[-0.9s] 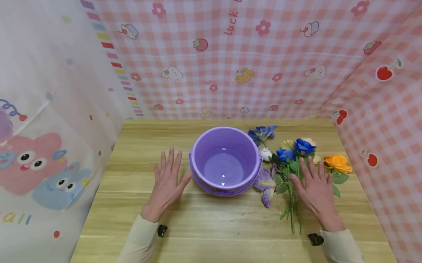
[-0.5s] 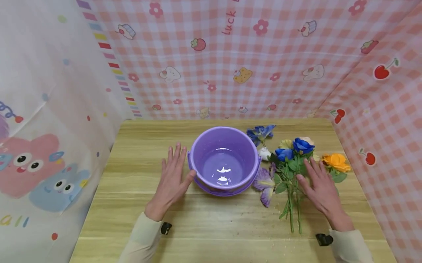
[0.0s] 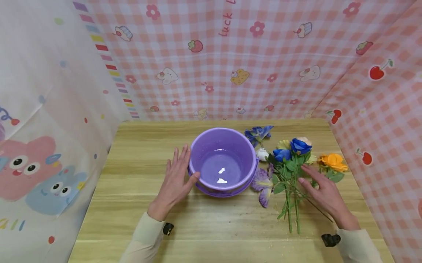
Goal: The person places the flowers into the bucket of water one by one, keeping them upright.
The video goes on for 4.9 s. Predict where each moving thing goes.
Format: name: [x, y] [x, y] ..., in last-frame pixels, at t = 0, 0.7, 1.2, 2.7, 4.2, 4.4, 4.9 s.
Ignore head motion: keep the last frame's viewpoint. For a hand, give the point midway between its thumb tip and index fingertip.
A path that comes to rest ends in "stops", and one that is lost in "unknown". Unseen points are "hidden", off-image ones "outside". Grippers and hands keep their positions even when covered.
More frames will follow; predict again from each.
white rose: [264, 156] [264, 156] [264, 156] [277, 141] [293, 87] [291, 79] [285, 63]
right hand: [295, 171] [286, 181] [287, 182] [290, 173] [279, 136] [275, 131] [260, 122]

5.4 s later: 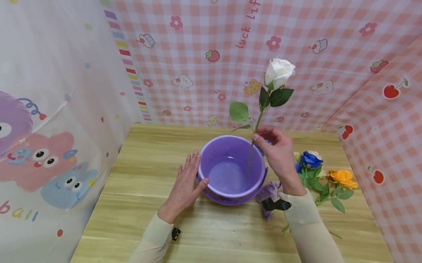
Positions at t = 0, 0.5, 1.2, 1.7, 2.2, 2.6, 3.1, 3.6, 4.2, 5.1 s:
white rose: [274, 82] [241, 106] [225, 120] [219, 128] stops
right hand: [252, 134] [236, 148] [230, 157] [237, 156] [271, 164] [293, 173] [299, 186] [299, 200] [295, 208] [294, 210]

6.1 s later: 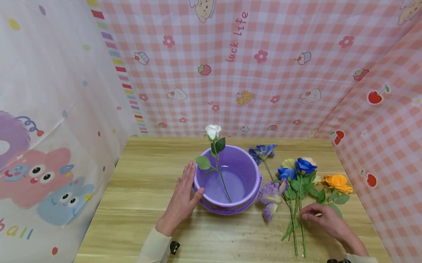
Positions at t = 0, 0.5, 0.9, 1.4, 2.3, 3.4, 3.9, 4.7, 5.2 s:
purple iris: [272, 196] [279, 179] [281, 165] [281, 146] [267, 109] [219, 130] [205, 140] [201, 149] [201, 149]
right hand: [296, 211] [298, 199] [295, 186] [289, 173] [267, 147] [228, 159] [220, 166] [221, 167] [233, 163]

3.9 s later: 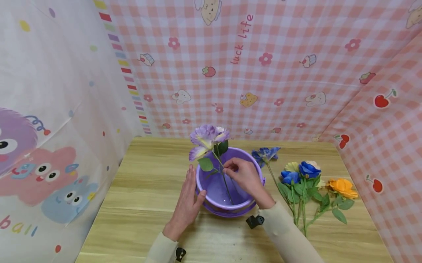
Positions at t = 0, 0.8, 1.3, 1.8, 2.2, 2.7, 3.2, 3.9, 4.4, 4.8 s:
purple iris: [208, 142] [205, 150] stops
right hand: [223, 167] [223, 169] [236, 165] [263, 164] [274, 165] [272, 168] [270, 169] [268, 174] [267, 175] [268, 170]

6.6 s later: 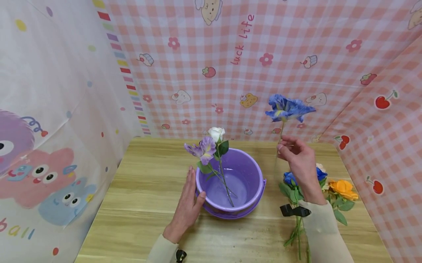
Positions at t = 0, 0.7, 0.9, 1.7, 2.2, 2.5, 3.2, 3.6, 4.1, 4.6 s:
blue iris: [286, 110] [283, 105] [274, 107] [250, 122] [243, 128] [239, 130] [236, 132] [235, 141] stops
right hand: [274, 141] [265, 138] [259, 139] [243, 151] [239, 155] [238, 157] [236, 158] [235, 161] [253, 165] [292, 175]

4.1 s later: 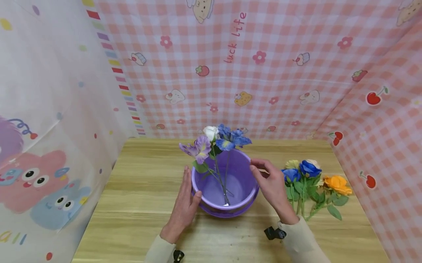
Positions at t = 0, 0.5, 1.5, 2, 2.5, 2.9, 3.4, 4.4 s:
blue rose: [310, 170] [310, 170] [310, 170] [309, 171] [310, 169] [315, 162] [325, 146] [338, 115]
right hand: [248, 163] [287, 172] [300, 197] [298, 200] [300, 199] [301, 194] [303, 180] [293, 154]

